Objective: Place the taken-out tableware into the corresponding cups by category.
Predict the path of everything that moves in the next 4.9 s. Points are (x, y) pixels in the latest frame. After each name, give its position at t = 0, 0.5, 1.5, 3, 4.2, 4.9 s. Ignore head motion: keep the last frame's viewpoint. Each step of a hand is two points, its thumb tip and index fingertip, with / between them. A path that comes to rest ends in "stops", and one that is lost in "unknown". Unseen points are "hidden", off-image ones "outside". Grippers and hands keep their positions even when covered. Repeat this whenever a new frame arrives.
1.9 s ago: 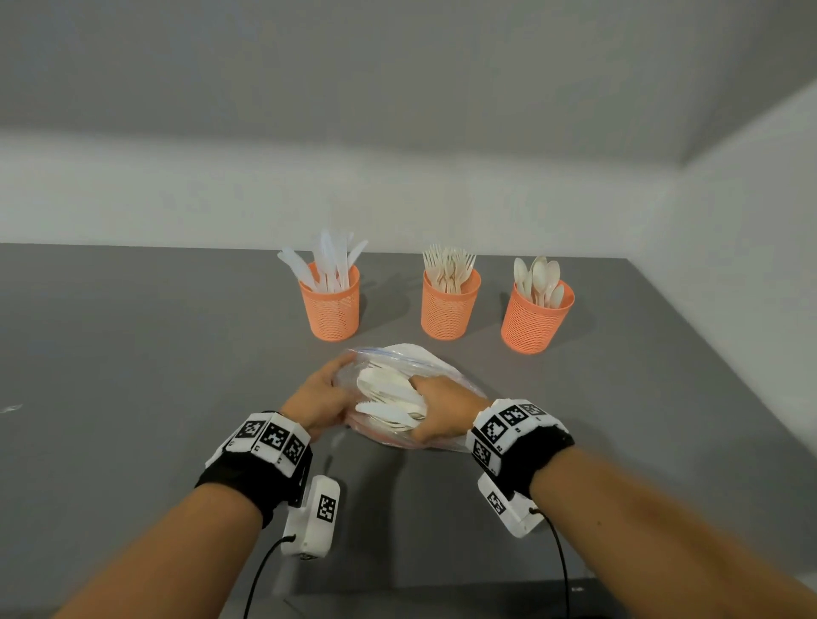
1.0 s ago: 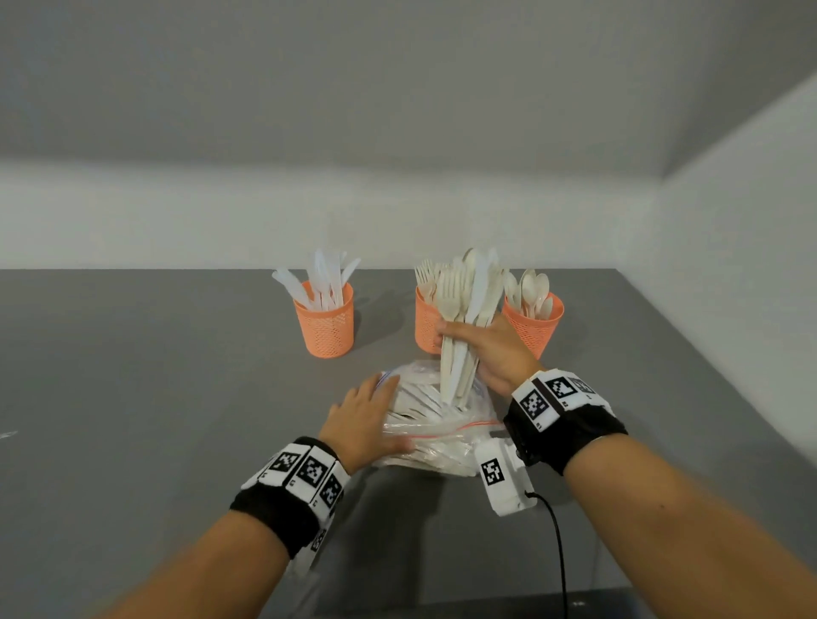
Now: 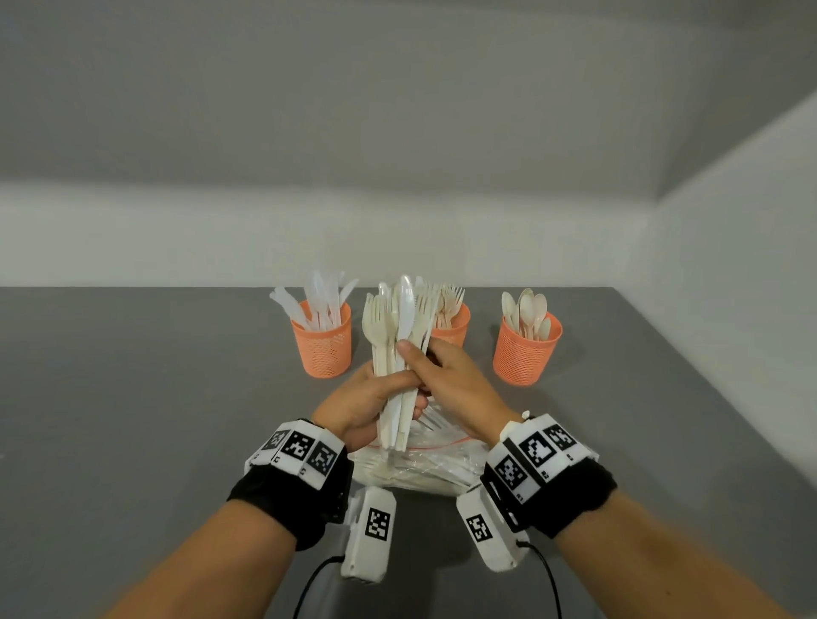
bunch of mixed white cutlery: (396, 357) (386, 361) (382, 365) (237, 358) (263, 354) (281, 333)
few white plastic knives: hidden (446, 331) (435, 354) (358, 230) (289, 264) hidden
left hand: (428, 372)/(438, 367) (424, 381)/(425, 365) (411, 370)/(419, 362) (271, 350)/(262, 358) (297, 347)/(296, 346) (303, 357)/(290, 337)
right hand: (399, 339)/(389, 348) (440, 308)/(431, 319) (433, 339)/(417, 339) (346, 236)/(342, 234) (278, 260)/(273, 270) (264, 326)/(287, 329)

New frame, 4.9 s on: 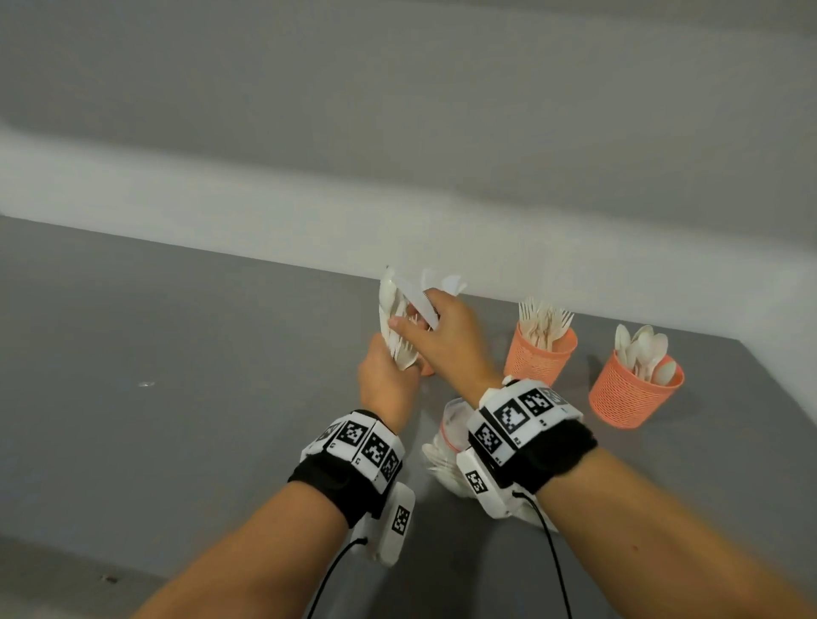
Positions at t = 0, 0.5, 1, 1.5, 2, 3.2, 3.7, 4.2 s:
bunch of mixed white cutlery: (397, 325) (398, 333) (370, 337) (373, 328) (407, 338) (444, 336) (450, 319) (461, 309)
white plastic knife: (421, 306) (434, 314) (457, 246) hidden hidden hidden hidden hidden
few white plastic forks: hidden hidden hidden hidden (443, 331) (489, 337) (485, 343) (502, 349)
left hand: (414, 352)/(404, 331) (396, 363)/(389, 353) (395, 336)/(394, 341) (398, 322)/(404, 323) (446, 317)/(456, 320) (477, 329)/(497, 332) (472, 305)/(510, 323) (481, 312)/(517, 326)
right hand: (392, 317)/(412, 323) (412, 294)/(411, 305) (464, 235)/(461, 232) (435, 260)/(436, 266) (439, 300)/(427, 307) (461, 369)/(460, 340) (461, 353)/(454, 354) (469, 358)/(467, 342)

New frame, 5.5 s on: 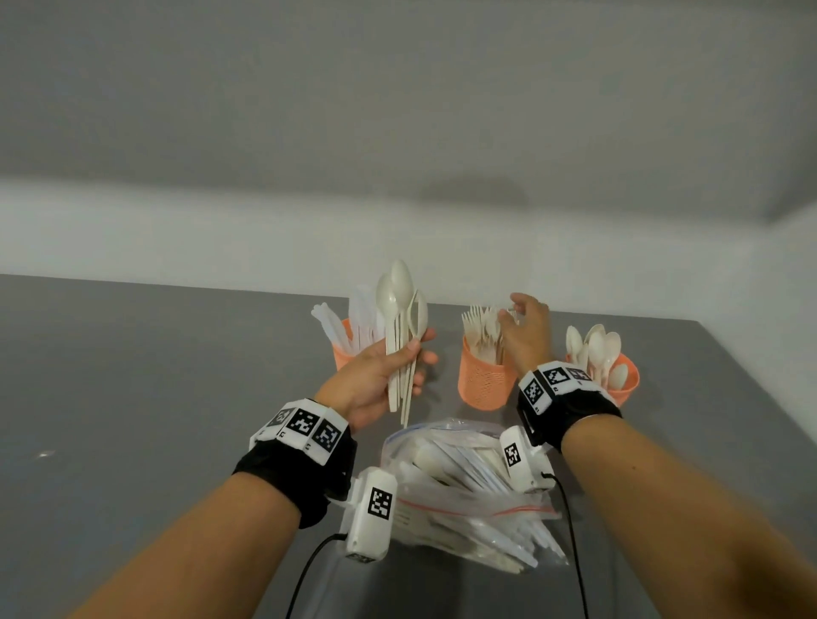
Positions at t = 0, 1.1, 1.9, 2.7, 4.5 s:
bunch of mixed white cutlery: (401, 338) (429, 350) (425, 348) (418, 347) hidden
white plastic fork: hidden (505, 316) (470, 351) (486, 335) hidden
left hand: (418, 339)/(437, 334) (443, 351)/(445, 360) (436, 334)/(452, 317) (432, 356)/(442, 334) unknown
right hand: (505, 310)/(517, 292) (515, 238)/(498, 251) (457, 312)/(450, 320) (502, 314)/(487, 306) unknown

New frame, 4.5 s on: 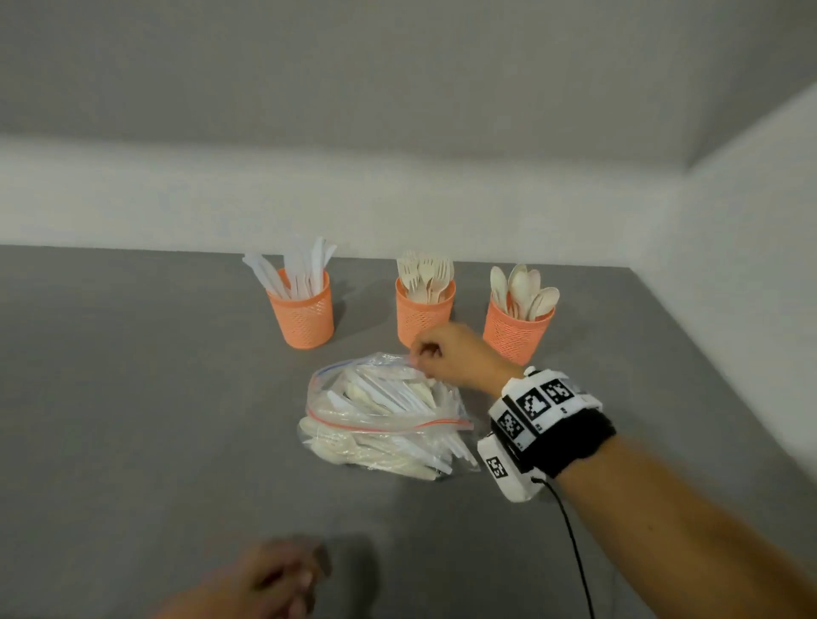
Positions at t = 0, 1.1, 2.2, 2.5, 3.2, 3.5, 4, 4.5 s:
clear zip bag of cutlery: (383, 416) (358, 420) (378, 418) (338, 410) stops
thick bunch of mixed white cutlery: hidden (361, 402) (414, 300) (399, 299) (311, 303) (304, 308) (289, 313) (271, 310)
few white plastic knives: hidden hidden hidden hidden (350, 312) (380, 287) (344, 303) (320, 297)

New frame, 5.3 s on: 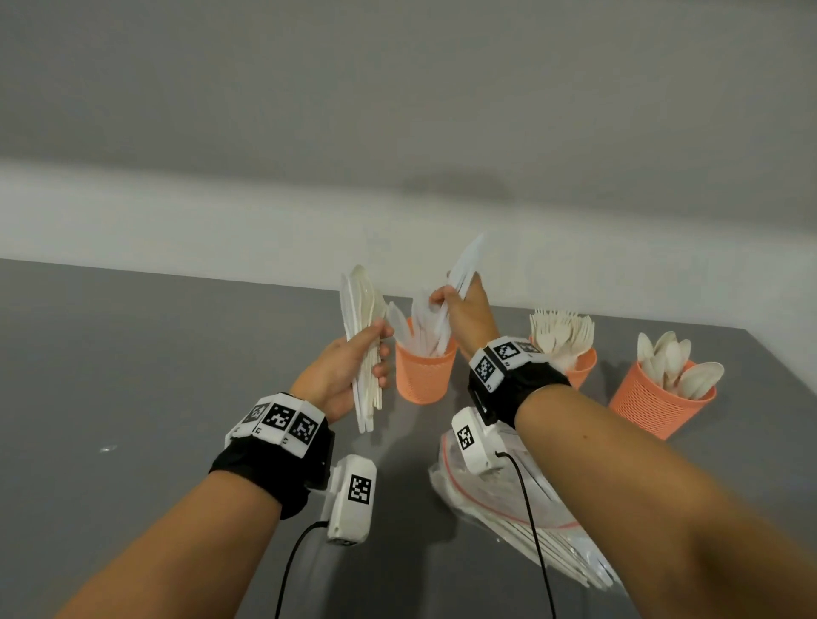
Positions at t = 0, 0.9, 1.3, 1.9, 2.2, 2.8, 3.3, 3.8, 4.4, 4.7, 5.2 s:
thick bunch of mixed white cutlery: (364, 345) (422, 330) (429, 345) (415, 335) (413, 342) (404, 342) (373, 330) (378, 334) (435, 335) (469, 334) (494, 338)
few white plastic knives: hidden hidden hidden (447, 329) (441, 320) (445, 335) (503, 218) (432, 316) hidden hidden hidden
few white plastic forks: hidden hidden hidden hidden hidden hidden hidden hidden (457, 344) (497, 354) (567, 359)
left hand: (386, 323)/(394, 333) (450, 322)/(454, 330) (462, 328)/(475, 347) (438, 330)/(460, 332) (440, 334)/(457, 331) (424, 328)/(432, 320) (390, 320)/(393, 311) (391, 329)/(400, 319) (448, 320)/(471, 325) (493, 328)/(512, 332) (509, 323)/(535, 340)
right hand: (446, 289)/(448, 275) (430, 379)/(418, 354) (439, 351)/(428, 375) (446, 349)/(448, 349) (447, 348)/(443, 342) (440, 347)/(424, 341) (478, 240)/(470, 243) (434, 296)/(421, 292) (471, 301)/(458, 323) (496, 308)/(475, 320) (530, 317)/(539, 310)

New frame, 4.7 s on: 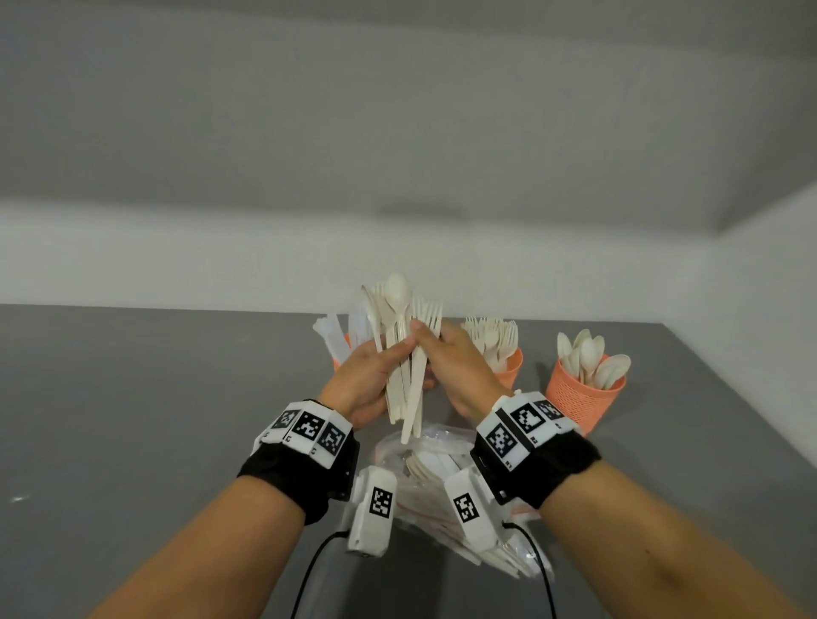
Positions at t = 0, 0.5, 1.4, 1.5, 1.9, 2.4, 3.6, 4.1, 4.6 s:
thick bunch of mixed white cutlery: (392, 345) (414, 346) (431, 354) (421, 348) (408, 340) (414, 340) hidden hidden hidden
few white plastic forks: (420, 361) (480, 361) (463, 369) (470, 355) (526, 307) (498, 340) hidden hidden hidden
left hand: (414, 337)/(431, 339) (426, 331)/(451, 346) (445, 354)/(454, 362) (435, 348)/(446, 358) (416, 324)/(429, 338) (430, 328)/(443, 338) unknown
right hand: (416, 318)/(399, 331) (444, 324)/(452, 317) (440, 347)/(431, 349) (455, 333)/(451, 340) (513, 301)/(518, 294) (498, 325)/(499, 323) unknown

